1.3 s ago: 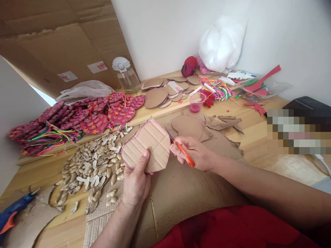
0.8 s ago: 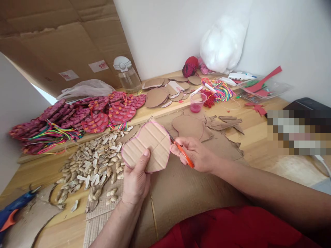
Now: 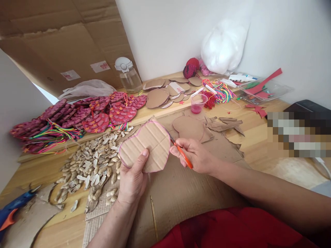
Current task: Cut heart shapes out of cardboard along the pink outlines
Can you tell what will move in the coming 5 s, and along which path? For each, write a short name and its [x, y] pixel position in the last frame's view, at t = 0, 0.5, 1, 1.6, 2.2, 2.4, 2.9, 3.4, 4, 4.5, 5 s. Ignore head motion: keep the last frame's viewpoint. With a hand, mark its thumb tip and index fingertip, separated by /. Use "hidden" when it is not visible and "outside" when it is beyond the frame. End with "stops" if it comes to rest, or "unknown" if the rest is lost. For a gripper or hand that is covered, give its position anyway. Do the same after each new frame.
pink-outlined cardboard heart: [145, 147] [147, 148] [148, 148] [146, 146] [149, 170] [150, 172] [149, 175] [148, 175] [147, 174] [148, 177] [148, 177]
orange-handled scissors: [180, 152] [183, 151] [184, 150] [183, 150] [177, 166] [176, 167] [175, 168] stops
left hand: [147, 149]/[137, 139] [149, 150]/[137, 139] [149, 151]/[139, 141] [139, 147]/[137, 138] [152, 153]/[147, 153] [154, 154]/[147, 159] [154, 154]/[145, 162] [153, 154]/[144, 160] [152, 153]/[142, 162] [153, 156]/[141, 166] [153, 156]/[144, 162]
right hand: [169, 151]/[185, 156] [171, 148]/[187, 155] [171, 149]/[184, 156] [170, 149]/[186, 154] [165, 173]/[182, 170] [164, 174]/[181, 173] stops

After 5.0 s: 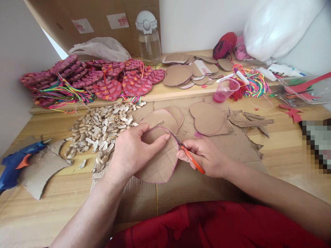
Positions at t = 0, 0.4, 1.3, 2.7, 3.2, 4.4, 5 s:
pink-outlined cardboard heart: [158, 155] [158, 158] [156, 159] [158, 128] stops
orange-handled scissors: [187, 153] [188, 153] [187, 154] [198, 138] stops
left hand: [167, 136]/[155, 140] [169, 138]/[156, 143] [169, 142]/[158, 142] [163, 126]/[156, 119] [165, 127]/[155, 118] [165, 128]/[155, 117] [166, 129]/[157, 119]
right hand: [176, 155]/[193, 161] [176, 155]/[193, 162] [176, 157]/[193, 161] [187, 135]/[199, 145] [187, 134]/[198, 148] [185, 136]/[200, 146] [187, 134]/[200, 146]

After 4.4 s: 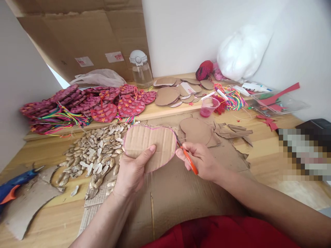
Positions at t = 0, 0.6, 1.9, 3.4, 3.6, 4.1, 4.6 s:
pink-outlined cardboard heart: [151, 147] [152, 147] [151, 147] [152, 150] [151, 150] [149, 152] [153, 155]
orange-handled scissors: [186, 154] [188, 153] [188, 152] [187, 156] [187, 156] [189, 158] [192, 151]
left hand: [156, 147]/[148, 136] [157, 148]/[150, 138] [157, 147]/[150, 138] [154, 153]/[148, 137] [154, 154]/[146, 136] [153, 155]/[151, 140] [157, 160]/[154, 144]
right hand: [175, 153]/[190, 161] [177, 151]/[190, 161] [178, 149]/[192, 161] [175, 158]/[192, 164] [175, 157]/[192, 163] [178, 159]/[193, 168] [180, 150]/[192, 158]

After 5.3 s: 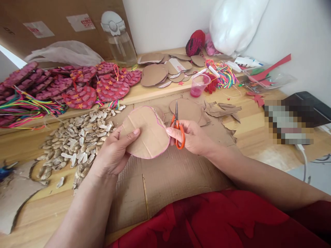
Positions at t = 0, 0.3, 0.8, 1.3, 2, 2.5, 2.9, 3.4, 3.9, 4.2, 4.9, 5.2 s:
pink-outlined cardboard heart: [145, 133] [145, 133] [139, 128] [133, 123] [138, 126] [136, 125] [137, 126] [138, 126] [136, 126] [135, 126] [135, 126] [138, 127]
orange-handled scissors: [178, 127] [178, 126] [181, 125] [176, 138] stops
left hand: [143, 131]/[140, 121] [147, 134]/[139, 121] [139, 129]/[132, 117] [133, 125]/[124, 115] [137, 126]/[128, 116] [137, 126]/[127, 117] [137, 127]/[126, 118] [138, 127]/[128, 118] [138, 127]/[128, 117] [137, 127]/[125, 116] [135, 127]/[124, 114] [139, 128]/[128, 115]
right hand: [164, 131]/[170, 137] [166, 128]/[172, 135] [168, 129]/[178, 135] [166, 142]/[177, 148] [168, 138]/[180, 146] [167, 138]/[179, 146] [167, 137]/[178, 146] [166, 140]/[180, 145] [167, 139]/[182, 146] [167, 140]/[182, 146] [166, 141]/[181, 147] [165, 143]/[183, 146]

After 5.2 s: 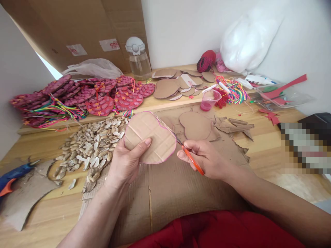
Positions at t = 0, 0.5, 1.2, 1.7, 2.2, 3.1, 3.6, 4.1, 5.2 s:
left hand: [151, 139]/[141, 126] [151, 139]/[142, 125] [152, 141]/[145, 127] [151, 142]/[144, 127] [151, 141]/[144, 127] [152, 140]/[145, 128] [150, 141]/[143, 127] [149, 144]/[145, 132] [151, 144]/[146, 128]

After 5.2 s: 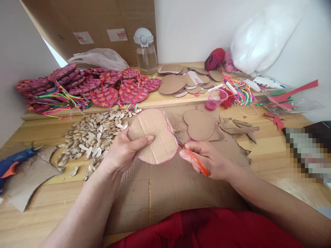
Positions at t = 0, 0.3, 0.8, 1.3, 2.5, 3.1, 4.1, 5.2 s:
left hand: [155, 138]/[150, 122] [155, 138]/[150, 122] [156, 138]/[151, 123] [155, 138]/[150, 125] [156, 141]/[153, 127] [158, 141]/[154, 128] [157, 142]/[155, 128] [127, 116]/[152, 121]
right hand: [178, 155]/[198, 163] [178, 157]/[198, 162] [178, 155]/[197, 161] [178, 155]/[197, 162] [178, 155]/[198, 164] [177, 155]/[196, 164] [177, 155]/[194, 165] [177, 149]/[192, 160]

